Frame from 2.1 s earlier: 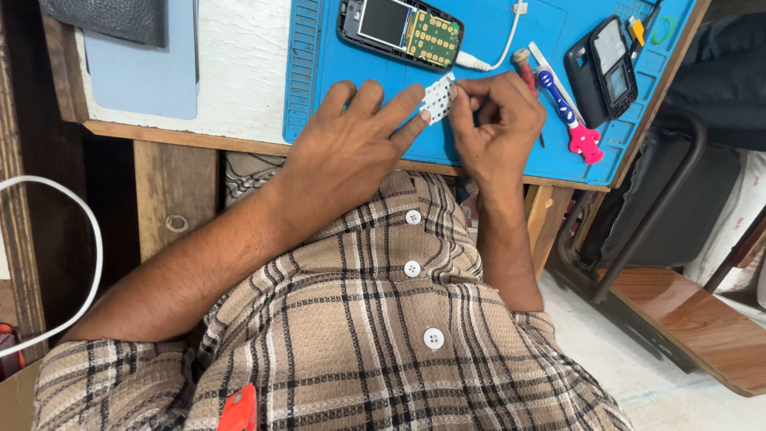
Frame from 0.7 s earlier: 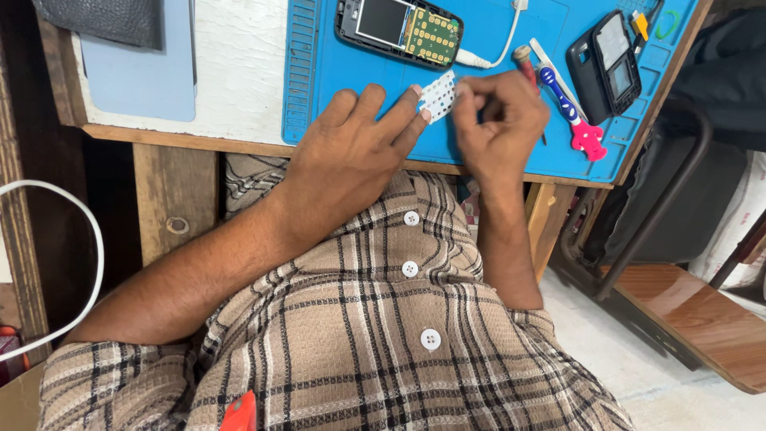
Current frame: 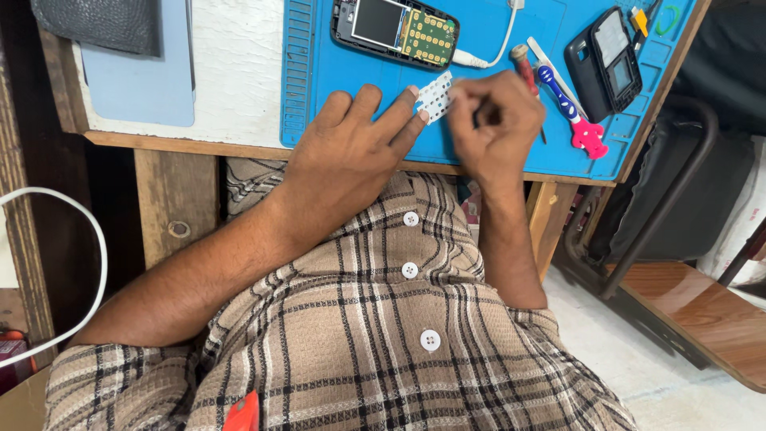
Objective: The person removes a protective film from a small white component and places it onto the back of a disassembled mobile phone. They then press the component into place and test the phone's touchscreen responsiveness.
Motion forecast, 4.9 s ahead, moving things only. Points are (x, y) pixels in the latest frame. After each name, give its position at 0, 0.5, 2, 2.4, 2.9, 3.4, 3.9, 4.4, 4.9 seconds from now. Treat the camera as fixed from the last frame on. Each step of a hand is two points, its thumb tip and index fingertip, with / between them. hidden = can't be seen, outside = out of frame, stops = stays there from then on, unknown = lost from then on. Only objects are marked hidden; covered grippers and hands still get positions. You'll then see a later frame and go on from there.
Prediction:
white keypad membrane: (434, 97) (438, 98) (478, 36) (526, 18) (492, 19) (441, 36) (434, 41) stops
red-handled screwdriver: (525, 73) (525, 73) hidden (489, 113) (479, 160) stops
small clear protective film: (456, 81) (466, 76) hidden hidden (477, 105) stops
left hand: (393, 139)/(412, 105) (390, 137)/(416, 108) (380, 138)/(430, 58) (420, 163)/(451, 104) (422, 151)/(442, 107) (360, 88)/(365, 28) (376, 75)/(386, 0) (396, 79)/(409, 11) (392, 79)/(407, 38)
right hand: (453, 86)/(458, 86) (470, 81)/(476, 80) (491, 63)/(488, 63) (537, 41)/(530, 47) (512, 29)/(517, 22) (477, 18)/(469, 4) (468, 14)/outside (465, 21)/(464, 15) (463, 21)/(468, 10)

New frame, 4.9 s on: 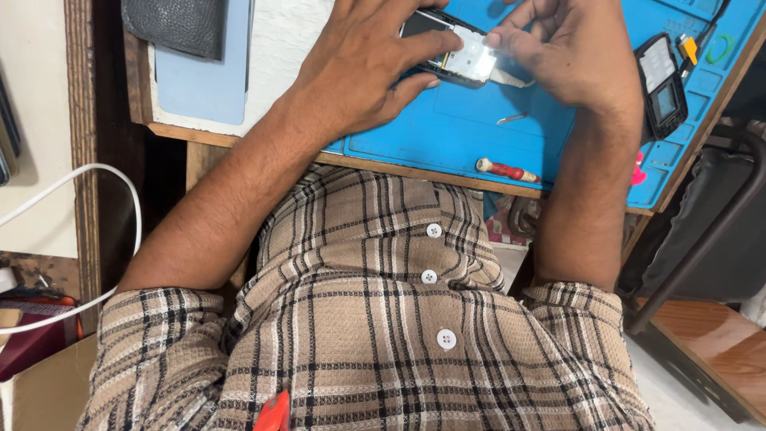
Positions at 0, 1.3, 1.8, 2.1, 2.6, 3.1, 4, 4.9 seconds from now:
right hand: (502, 36)/(508, 26) (491, 35)/(494, 26) (493, 39)/(491, 31) (495, 38)/(499, 23) (494, 38)/(506, 20) (491, 39)/(499, 26) (489, 45)/(499, 29) (490, 43)/(499, 36)

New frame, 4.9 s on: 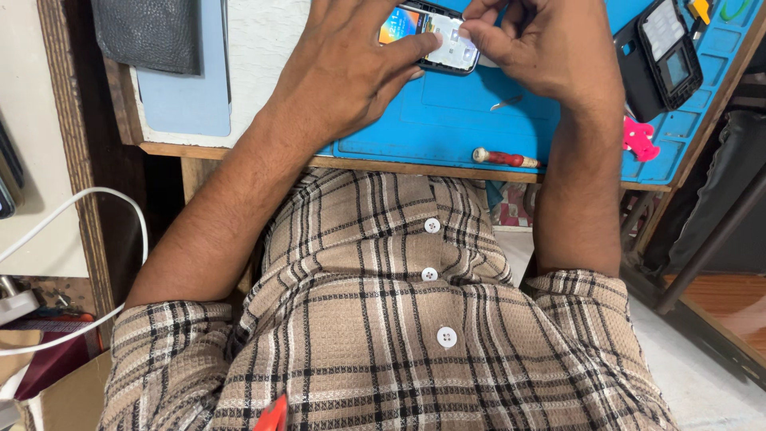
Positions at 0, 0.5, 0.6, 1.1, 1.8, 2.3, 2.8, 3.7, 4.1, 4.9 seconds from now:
white keypad membrane: (451, 43) (450, 43) (451, 42) (451, 43) (454, 42) (450, 42) (464, 15) (425, 39) (423, 38) (409, 18)
disassembled black phone: (426, 35) (425, 35) (424, 34) (426, 34) (427, 34) (424, 33) outside outside outside outside
white charging cable: (487, 61) (487, 61) (487, 61) (487, 61) (487, 61) (487, 61) (476, 69) (415, 97) (415, 96) (400, 90)
left hand: (411, 74)/(424, 45) (410, 74)/(422, 44) (411, 73)/(422, 43) (411, 73)/(423, 44) (411, 72)/(421, 45) (411, 70)/(420, 46) (425, 60)/outside (408, 36)/outside (408, 37)/outside (404, 36)/outside
right hand: (470, 28)/(479, 19) (470, 30)/(479, 18) (471, 30)/(480, 18) (471, 30)/(480, 18) (498, 13)/(512, 5) (448, 80)/(467, 12) (429, 33)/outside (446, 31)/(449, 13) (448, 31)/(451, 12) (415, 7)/outside

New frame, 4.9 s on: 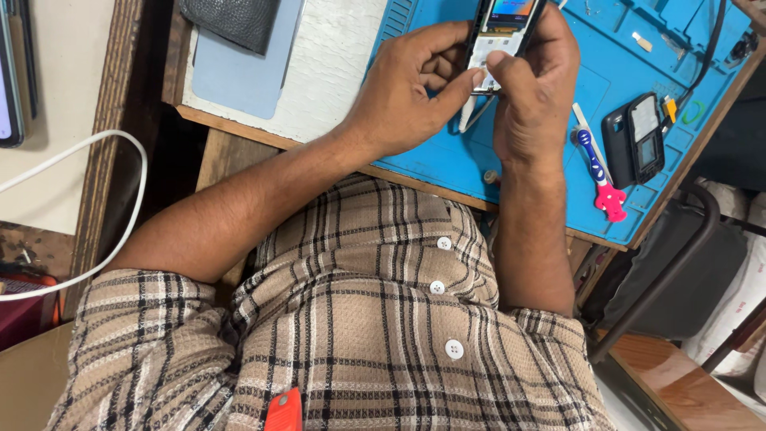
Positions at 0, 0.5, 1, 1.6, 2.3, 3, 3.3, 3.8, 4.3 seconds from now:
left hand: (481, 76)/(491, 37) (482, 82)/(487, 48) (482, 83)/(488, 48) (483, 84)/(489, 53) (485, 83)/(490, 54) (485, 85)/(491, 53) (485, 85)/(490, 53) (484, 86)/(493, 49) (484, 84)/(489, 55)
right hand: (496, 56)/(508, 22) (490, 58)/(502, 22) (490, 59)/(504, 24) (489, 61)/(500, 26) (511, 66)/(510, 31) (511, 69)/(513, 32) stops

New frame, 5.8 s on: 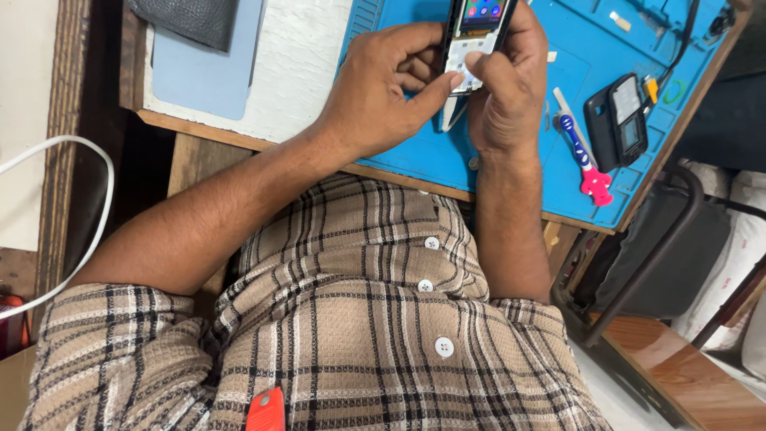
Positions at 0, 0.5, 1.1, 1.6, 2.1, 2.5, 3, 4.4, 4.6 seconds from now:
right hand: (478, 58)/(479, 20) (478, 55)/(481, 3) (480, 59)/(478, 13) (496, 53)/(483, 18) (494, 48)/(483, 20) (484, 57)/(481, 16) (486, 58)/(482, 16) (479, 53)/outside (479, 54)/outside

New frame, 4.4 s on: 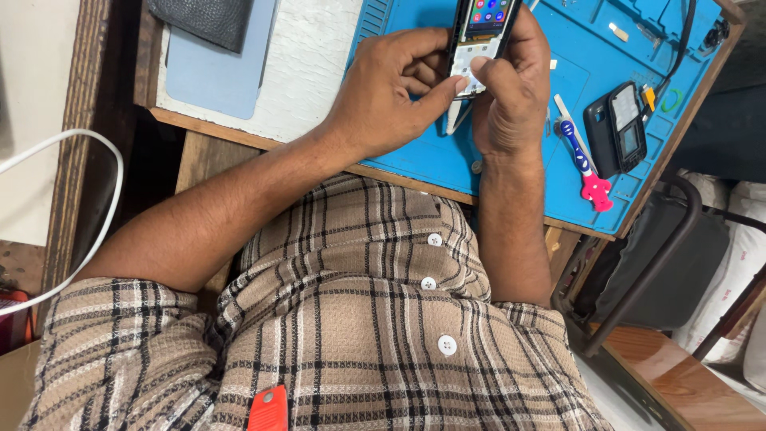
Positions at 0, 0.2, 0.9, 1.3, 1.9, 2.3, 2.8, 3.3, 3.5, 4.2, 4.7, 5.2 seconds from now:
right hand: (481, 63)/(483, 12) (481, 64)/(485, 12) (481, 63)/(483, 17) (481, 70)/(482, 16) (482, 66)/(485, 16) (481, 65)/(483, 14) (480, 64)/(483, 10) (484, 61)/(484, 13) (485, 65)/(486, 8) (487, 59)/(490, 5) (500, 61)/(487, 29) (498, 56)/(490, 36)

